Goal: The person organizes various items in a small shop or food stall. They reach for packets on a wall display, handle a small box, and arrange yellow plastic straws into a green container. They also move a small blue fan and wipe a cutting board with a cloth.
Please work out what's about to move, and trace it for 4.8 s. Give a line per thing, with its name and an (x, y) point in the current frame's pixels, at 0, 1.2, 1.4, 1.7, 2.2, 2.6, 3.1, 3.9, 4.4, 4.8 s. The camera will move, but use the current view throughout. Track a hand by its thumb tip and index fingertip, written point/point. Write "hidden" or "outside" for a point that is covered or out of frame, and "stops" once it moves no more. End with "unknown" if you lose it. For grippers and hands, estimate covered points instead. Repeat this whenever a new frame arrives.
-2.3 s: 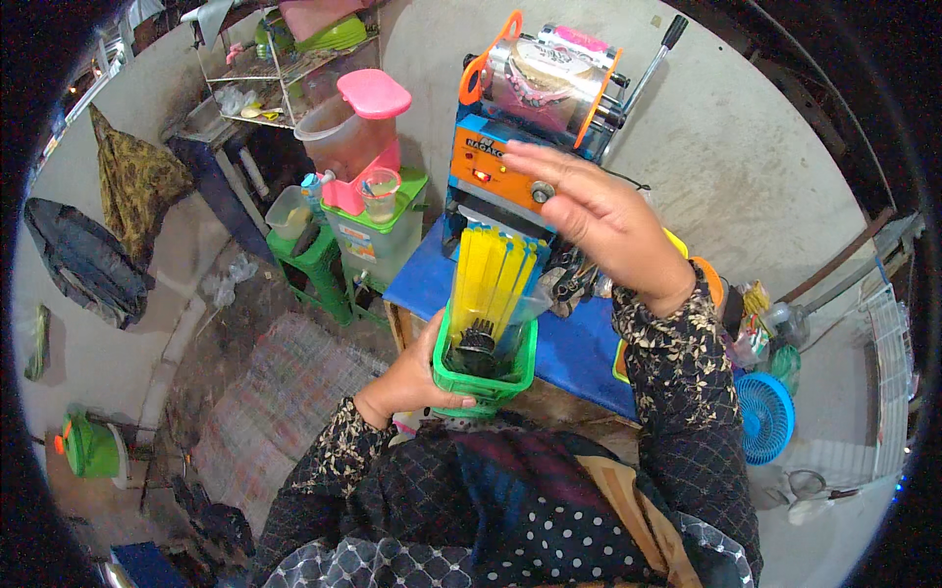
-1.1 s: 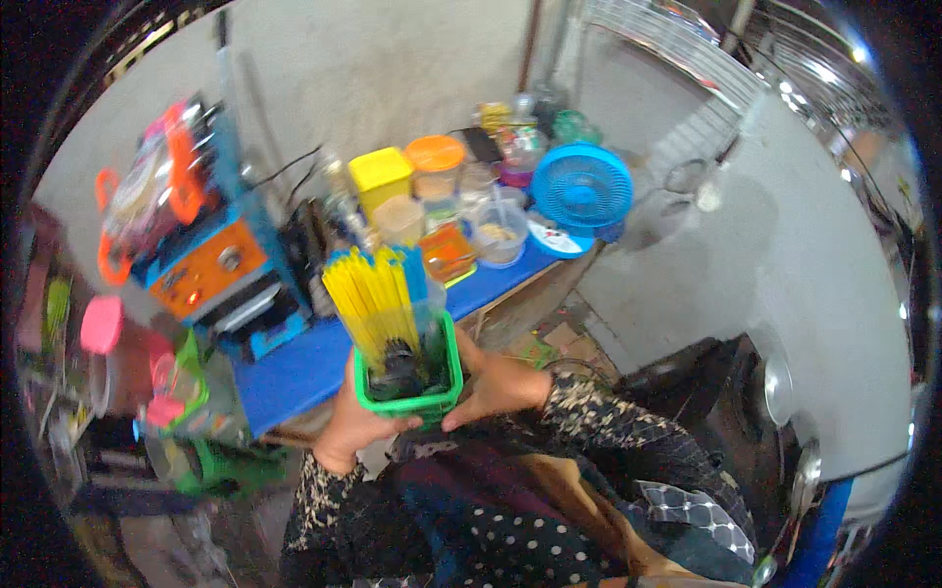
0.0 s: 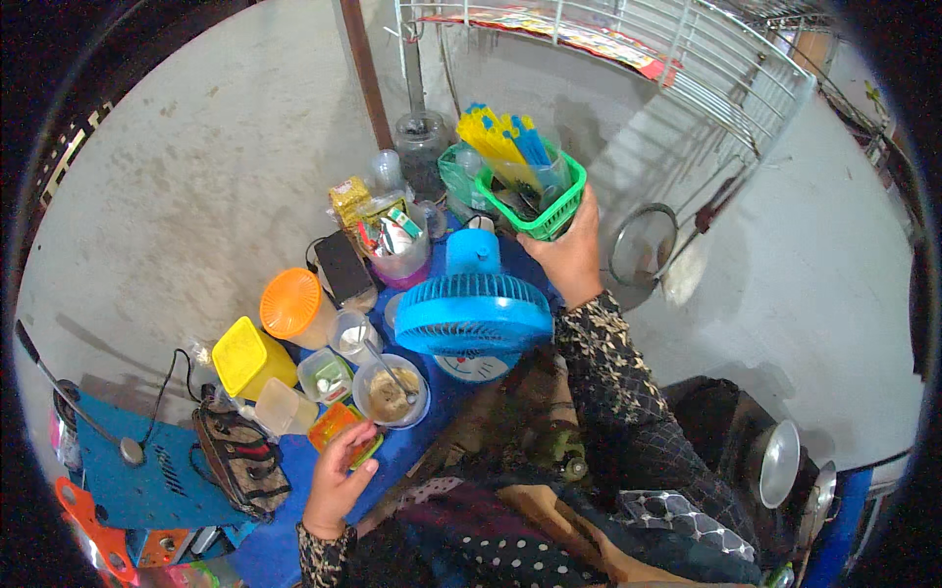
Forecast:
green basket of yellow and blue straws: (530, 187) (523, 169) stops
stack of printed paper cups: (480, 225) (480, 225) (480, 225) (480, 225) (480, 225) (474, 233) (500, 200) (459, 172) (432, 143) (427, 193)
left hand: (375, 466)/(364, 428) (360, 429)/(348, 402) (362, 408)/(355, 382) (341, 324)/(341, 309) (374, 263)/(378, 255) (423, 236)/(427, 229) (398, 249)/(402, 241) (411, 219)/(400, 195) (380, 191)/(369, 186) (339, 301)/(331, 276)
right hand: (524, 230)/(576, 178) (509, 212)/(516, 199) (477, 186)/(478, 177) (478, 188)/(477, 185) (492, 180)/(493, 181) (472, 241)/(475, 225) (512, 207)/(518, 193) (494, 155)/(468, 162) (443, 148)/(452, 129) (427, 202)/(433, 180)

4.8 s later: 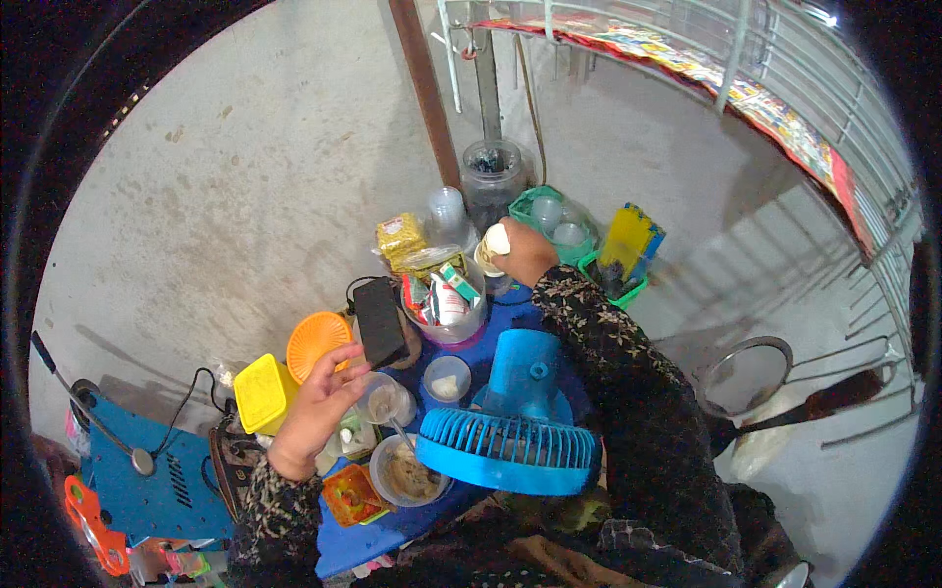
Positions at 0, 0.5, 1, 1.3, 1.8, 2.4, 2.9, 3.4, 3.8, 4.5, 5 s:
left hand: (362, 386)/(359, 349) (287, 442)/(280, 409) (280, 470)/(273, 440) (282, 475)/(274, 444) (276, 487)/(266, 454) (268, 521)/(261, 495) (300, 519)/(296, 491) (310, 492)/(304, 465) (291, 512)/(281, 489) (295, 517)/(287, 494) (295, 522)/(289, 497)
right hand: (494, 256)/(504, 228) (493, 271)/(496, 241) (505, 252)/(504, 243) (509, 253)/(506, 242) (515, 240)/(515, 218) (516, 266)/(519, 245) (500, 289)/(503, 268) (468, 221)/(462, 211) (450, 202)/(428, 188) (476, 214)/(452, 190) (469, 205)/(449, 193)

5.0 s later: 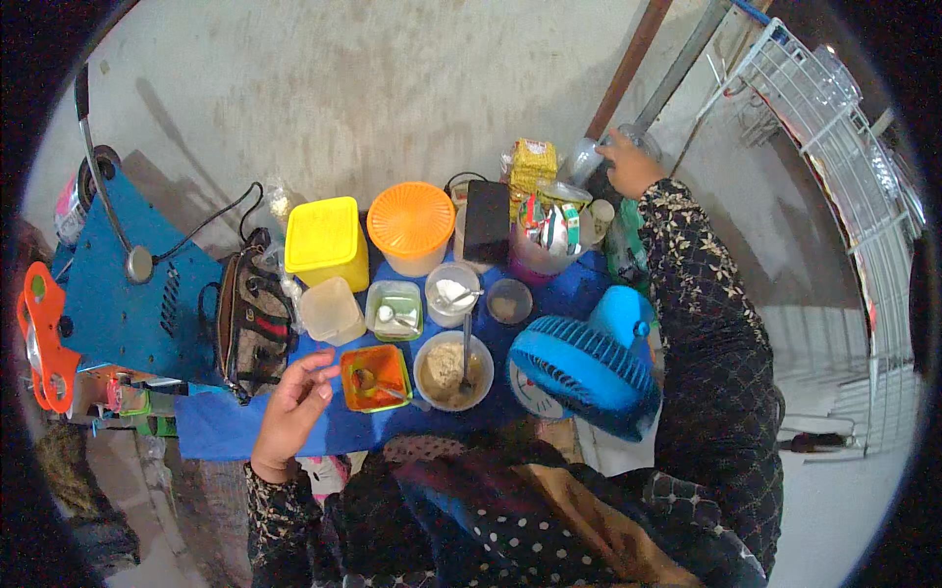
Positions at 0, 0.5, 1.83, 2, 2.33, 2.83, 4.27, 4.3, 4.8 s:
left hand: (330, 391)/(329, 358) (311, 401)/(318, 371) (350, 392)/(335, 346) (347, 390)/(334, 340) (340, 406)/(332, 353) (337, 406)/(334, 357) outside/(550, 544) outside/(548, 555) outside
right hand: (616, 170)/(601, 150) (611, 251)/(593, 213) (507, 448)/(512, 428) (531, 431)/(537, 416) (536, 387)/(548, 384) (544, 397)/(566, 399) (426, 564)/(483, 547) (419, 576)/(468, 554) outside

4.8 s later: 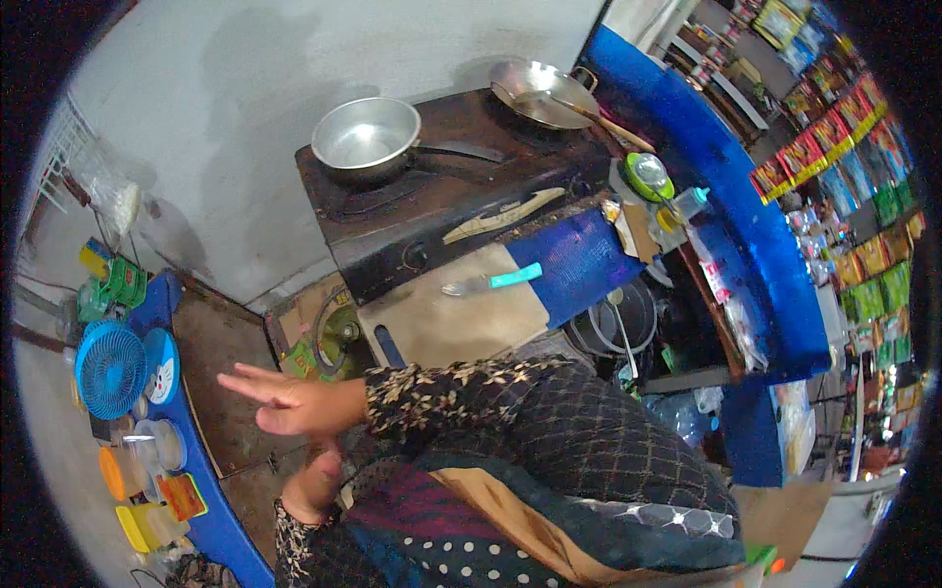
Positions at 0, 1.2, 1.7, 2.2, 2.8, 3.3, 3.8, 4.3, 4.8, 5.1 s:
knife with teal handle: (493, 281) (493, 281) (488, 281) (499, 298) (507, 308) (510, 296) stops
small knotted plastic bag of snacks: (611, 210) (611, 210) (611, 210) (611, 210) (611, 210) (610, 209) (611, 208) (583, 274) (591, 290) (599, 313)
left hand: (340, 450)/(334, 421) (435, 415)/(401, 382) (462, 404)/(430, 384) (497, 374)/(483, 352) (493, 370)/(481, 357) (486, 387)/(472, 370) (502, 370)/(491, 351) (559, 293)/(542, 283) (569, 309)/(559, 294) (572, 326)/(567, 314)
right hand: (263, 434)/(227, 376) (529, 341)/(510, 321) (517, 284)/(496, 268) (521, 319)/(506, 301) (522, 330)/(505, 313) (608, 216)/(608, 208) (600, 218)/(606, 207) (566, 295)/(553, 277) (575, 308)/(564, 287) (577, 330)/(570, 310)

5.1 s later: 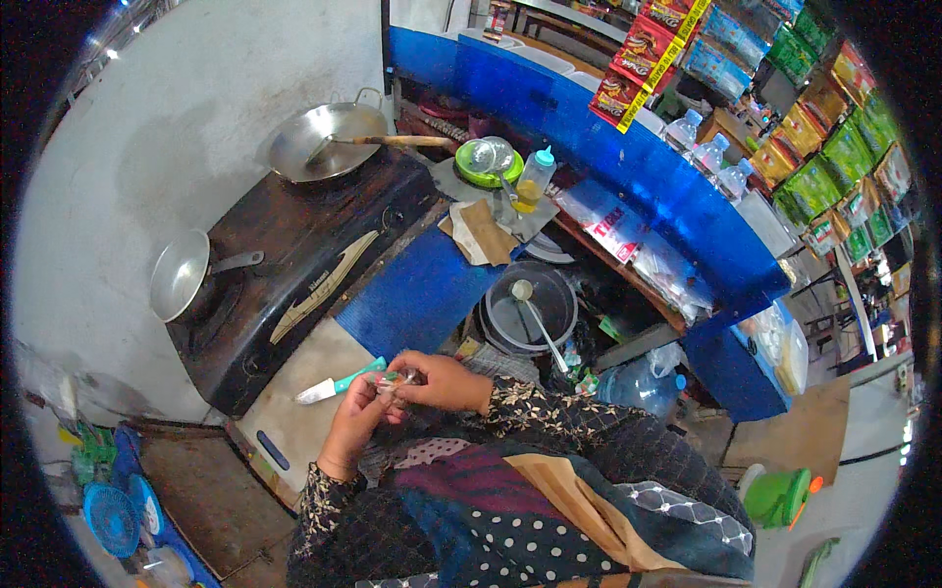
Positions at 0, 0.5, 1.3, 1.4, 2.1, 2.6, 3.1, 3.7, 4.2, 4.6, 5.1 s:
small knotted plastic bag of snacks: (393, 382) (389, 362) (385, 311) (381, 314) (354, 362) (343, 382) (334, 401) (333, 428) (333, 424) (334, 437) (365, 430)
folded brown paper: (480, 232) (480, 232) (469, 238) (468, 235) (471, 233) (476, 215) (451, 247) (372, 318) (426, 316) (438, 337) (468, 228)
left hand: (389, 394)/(387, 380) (387, 371)/(383, 366) (370, 335)/(366, 331) (365, 338)/(361, 333) (333, 379)/(334, 365) (324, 395)/(326, 383) (319, 416)/(318, 401) (319, 438)/(319, 426) (320, 432)/(319, 419) (318, 429)/(325, 426) (344, 425)/(344, 431)
right hand: (396, 396)/(390, 374) (403, 379)/(391, 349) (491, 238)/(495, 236) (492, 233)/(495, 229) (491, 234)/(497, 233) (478, 238)/(477, 223) (461, 247)/(455, 231) (404, 329)/(377, 319) (449, 321)/(430, 309) (451, 329)/(427, 324) (488, 249)/(475, 226)

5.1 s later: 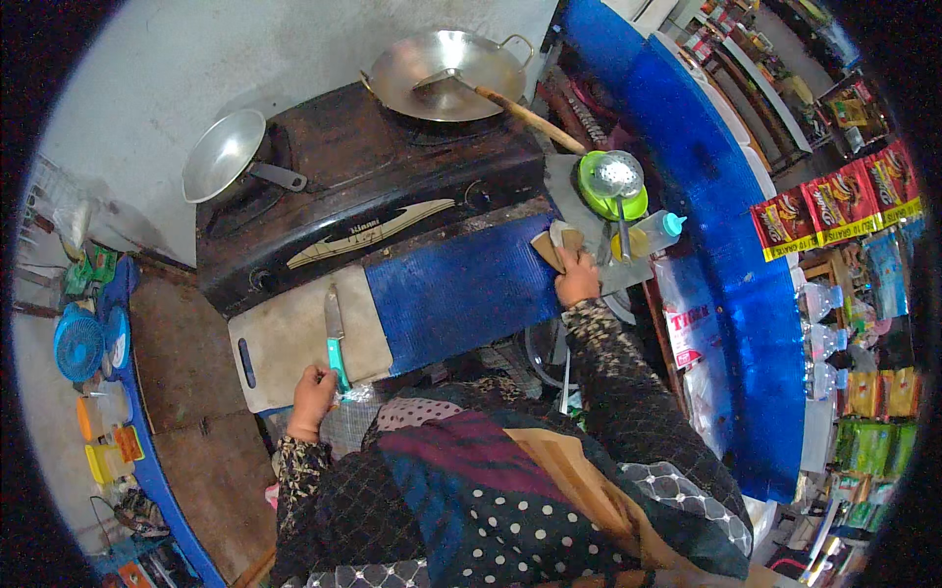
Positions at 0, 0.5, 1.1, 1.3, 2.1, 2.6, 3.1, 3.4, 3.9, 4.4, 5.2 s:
knife with teal handle: (334, 340) (334, 340) (334, 340) (334, 340) (334, 340) (301, 366) (259, 370) stops
small knotted plastic bag of snacks: (344, 392) (314, 402) (290, 430) (292, 423) (299, 432) (284, 471) (275, 434) (277, 420) (274, 411) (276, 420) (268, 422)
folded brown paper: (558, 244) (411, 369) (405, 279) (413, 345) (561, 261) stops
left hand: (329, 372)/(327, 376) (305, 377)/(308, 379) (281, 401)/(286, 398) (282, 396)/(288, 393) (286, 404)/(290, 399) (267, 453)/(272, 447) (258, 414)/(261, 416) (261, 396)/(261, 402) (260, 389)/(262, 394) (261, 398)/(261, 402) (250, 406)/(253, 405)
right hand: (565, 277)/(566, 245) (452, 376)/(429, 362) (428, 314)/(415, 289) (439, 375)/(415, 362) (372, 337)/(368, 325) (336, 386)/(327, 376) (326, 357)/(324, 345) (415, 330)/(422, 323) (417, 327)/(422, 330) (408, 336)/(415, 335) (391, 334)/(402, 335)

